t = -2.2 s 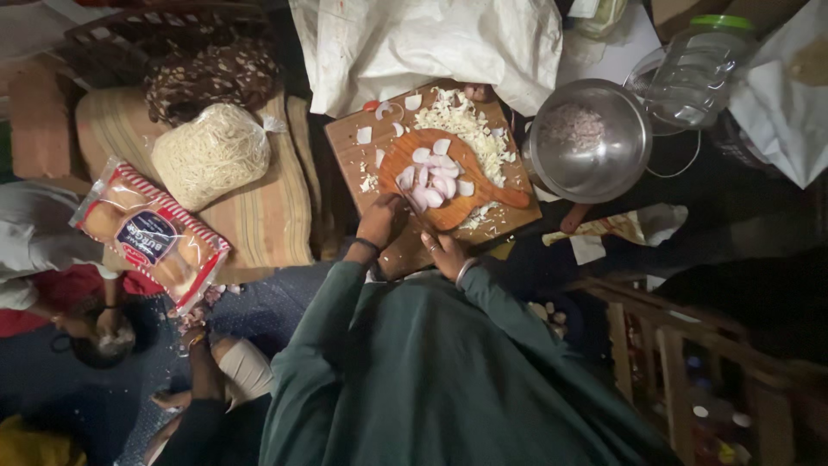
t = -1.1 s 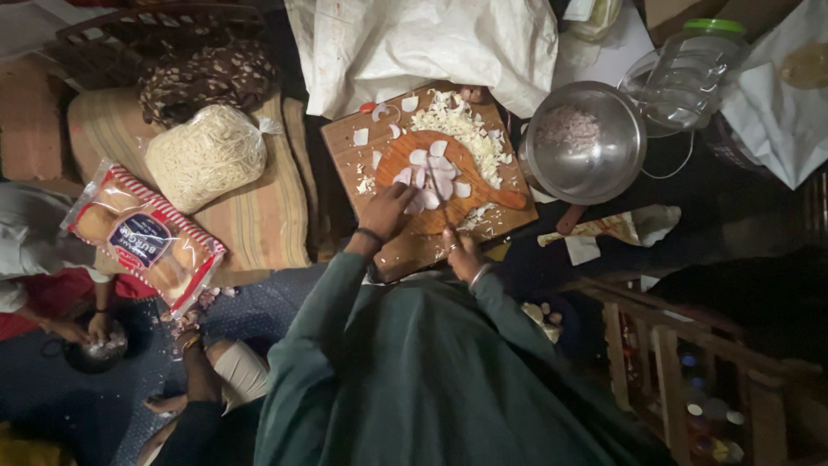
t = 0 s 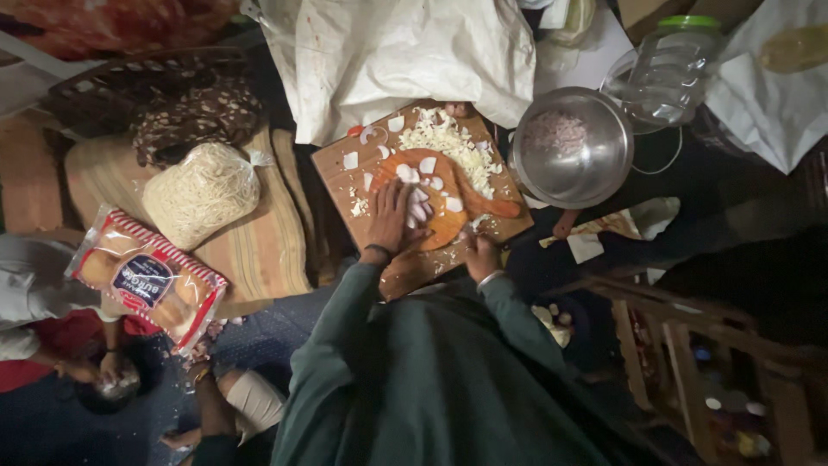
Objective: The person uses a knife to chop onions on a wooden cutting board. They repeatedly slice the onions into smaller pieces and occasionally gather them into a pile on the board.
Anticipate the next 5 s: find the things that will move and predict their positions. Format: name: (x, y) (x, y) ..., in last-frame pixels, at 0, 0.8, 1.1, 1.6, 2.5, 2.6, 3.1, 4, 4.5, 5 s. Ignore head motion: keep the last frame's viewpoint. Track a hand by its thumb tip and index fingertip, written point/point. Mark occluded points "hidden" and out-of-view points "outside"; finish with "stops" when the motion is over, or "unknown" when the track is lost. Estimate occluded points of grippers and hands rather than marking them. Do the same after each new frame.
kitchen knife: (462, 207) (450, 202) (469, 199) (459, 202) (460, 206) (462, 209) (467, 232) (458, 216) stops
pile of sliced red onion: (415, 202) (422, 191) (425, 197) (420, 195) (420, 189) (418, 189) (426, 188) (411, 186) stops
left hand: (430, 234)/(408, 183) (427, 205)/(423, 186) (440, 229)/(429, 191) (441, 222)/(423, 195) (438, 207)/(438, 189) (442, 205)/(437, 188) (436, 184)/(442, 169) (448, 200)/(452, 192) (444, 198)/(447, 194) (442, 198)/(446, 196)
right hand: (463, 236)/(464, 240) (449, 235)/(449, 239) (466, 227)/(464, 230) (457, 226)/(455, 236) (461, 234)/(458, 252) (463, 238)/(458, 256) (473, 265)/(475, 284) (463, 230)/(463, 240) (467, 242)/(465, 244) (463, 237)/(461, 226)

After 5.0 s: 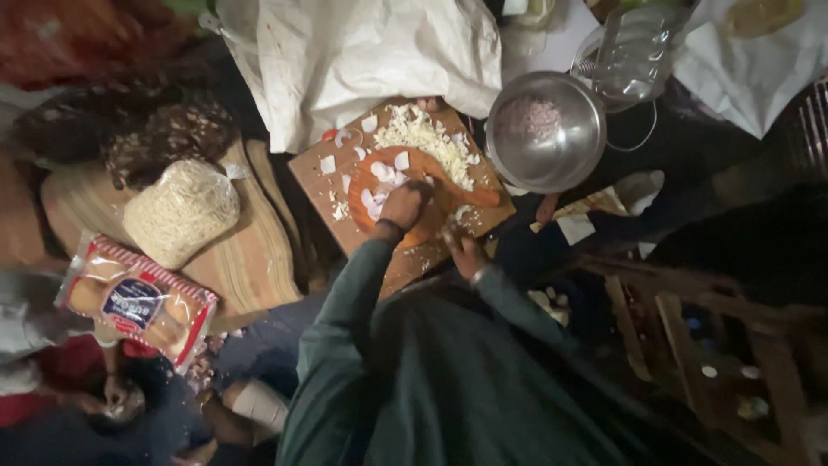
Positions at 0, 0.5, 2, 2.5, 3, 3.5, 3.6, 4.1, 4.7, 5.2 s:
kitchen knife: (441, 215) (438, 213) (437, 213) (439, 218) (436, 216) (439, 220) (439, 217) (438, 224) (432, 217) (458, 207)
left hand: (422, 198)/(427, 196) (425, 200)/(429, 196) (430, 199)/(429, 193) (425, 203)/(427, 199) (423, 204)/(424, 200) (420, 205)/(424, 199) (421, 203)/(424, 199) (417, 212)/(427, 202) (417, 213)/(421, 203) (418, 226)/(402, 186)
right hand: (447, 236)/(445, 224) (449, 233)/(448, 235) (446, 232)/(443, 247) (446, 233)/(444, 233) (440, 230)/(442, 238) (441, 236)/(443, 243) (443, 235)/(440, 238) (445, 242)/(448, 240) (436, 230)/(443, 240) (460, 223)/(464, 244)

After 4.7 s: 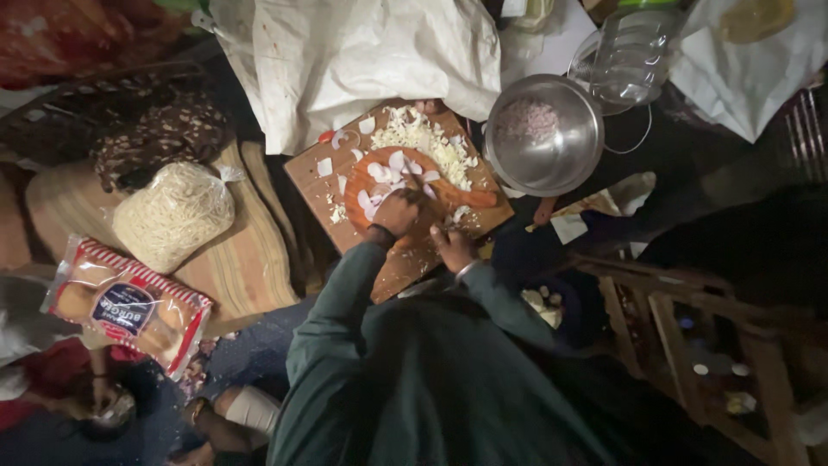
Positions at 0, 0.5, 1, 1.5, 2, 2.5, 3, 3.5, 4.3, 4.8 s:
kitchen knife: (430, 217) (455, 208) (447, 209) (459, 214) (474, 228) (441, 213) (445, 209) (437, 206) (435, 198) (439, 210)
pile of sliced red onion: (392, 180) (401, 187) (407, 195) (417, 201) (417, 201) (409, 202) (401, 208) (391, 200) (381, 201) (382, 199)
left hand: (415, 214)/(418, 204) (416, 227)/(400, 187) (414, 226)/(389, 163) (433, 145)/(416, 141) (430, 146)/(423, 147) (418, 196)/(413, 165) (430, 226)/(422, 188) (428, 204)/(416, 173) (422, 204)/(424, 197) (416, 202)/(422, 190)
right hand: (434, 231)/(440, 241) (457, 223)/(462, 244) (451, 233)/(452, 238) (462, 238)/(462, 252) (474, 238)/(471, 251) (447, 241)/(448, 247) (449, 227)/(453, 247) (443, 225)/(448, 243) (439, 215)/(448, 233) (446, 233)/(442, 227)

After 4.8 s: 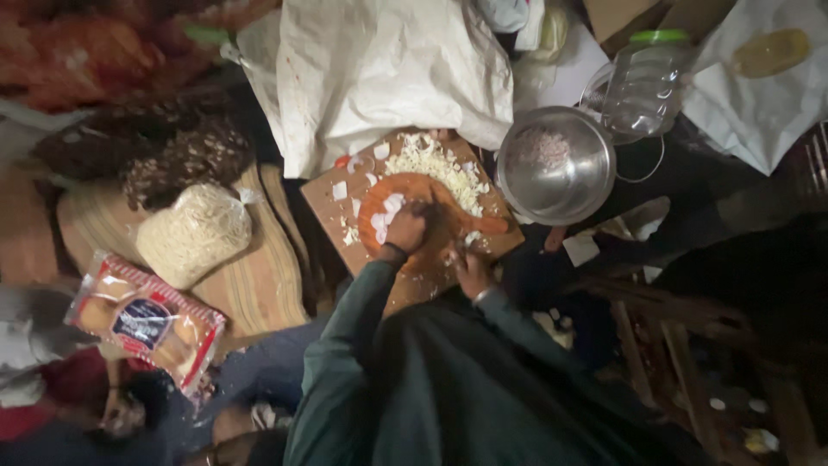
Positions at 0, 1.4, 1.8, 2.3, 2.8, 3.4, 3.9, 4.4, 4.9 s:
pile of sliced red onion: (391, 217) (394, 218) (398, 214) (402, 208) (401, 205) (404, 204) (403, 206) (418, 218) (419, 228)
left hand: (424, 222)/(431, 210) (426, 232)/(432, 222) (429, 232)/(427, 225) (424, 237)/(425, 224) (421, 231)/(425, 221) (419, 234)/(423, 225) (422, 236)/(423, 229) (419, 217)/(419, 195) (416, 249)/(415, 207)
right hand: (453, 253)/(449, 247) (451, 260)/(450, 260) (446, 262)/(449, 267) (446, 258)/(446, 255) (446, 256)/(446, 256) (445, 254)/(447, 257) (439, 249)/(444, 263) (451, 249)/(448, 256) (445, 257)/(449, 247)

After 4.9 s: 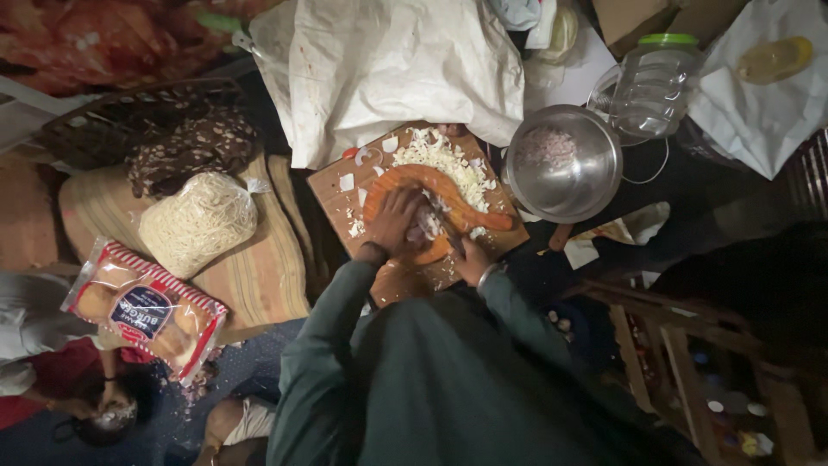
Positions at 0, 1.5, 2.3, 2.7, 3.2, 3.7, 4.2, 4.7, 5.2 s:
kitchen knife: (442, 219) (432, 203) (434, 214) (434, 206) (432, 209) (431, 207) (432, 214) (424, 205) (420, 208)
pile of sliced red onion: (422, 220) (422, 210) (424, 210) (425, 207) (427, 207) (425, 207) (426, 208) (423, 207) (421, 202)
left hand: (419, 240)/(418, 198) (414, 223)/(417, 203) (413, 221)/(415, 205) (416, 220)/(418, 203) (423, 223)/(419, 200) (426, 231)/(414, 212) (421, 229)/(415, 201) stops
right hand: (448, 249)/(451, 240) (444, 250)/(448, 226) (441, 252)/(445, 236) (443, 246)/(447, 231) (446, 254)/(445, 238) (441, 244)/(445, 223) (443, 256)/(449, 242) (437, 251)/(445, 227) (437, 242)/(441, 231)

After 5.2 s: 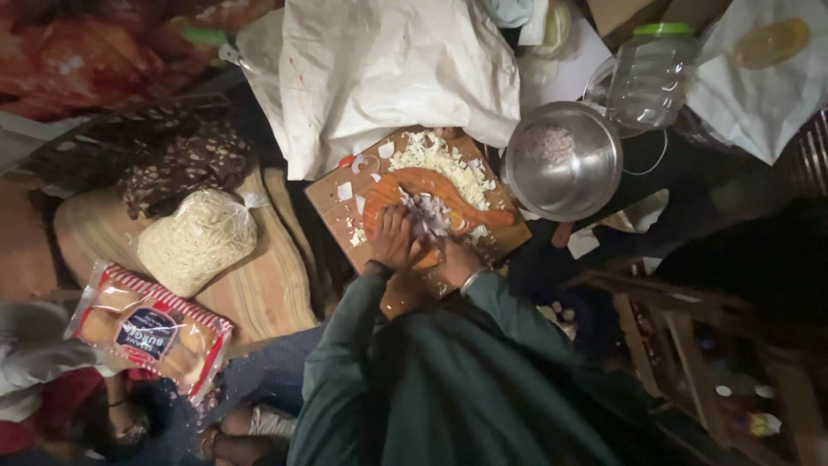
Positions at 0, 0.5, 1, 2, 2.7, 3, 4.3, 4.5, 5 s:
left hand: (421, 239)/(410, 213) (422, 242)/(410, 214) (405, 235)/(407, 220) (408, 234)/(411, 217) (413, 234)/(413, 221) (415, 237)/(415, 223) (417, 233)/(417, 229) stops

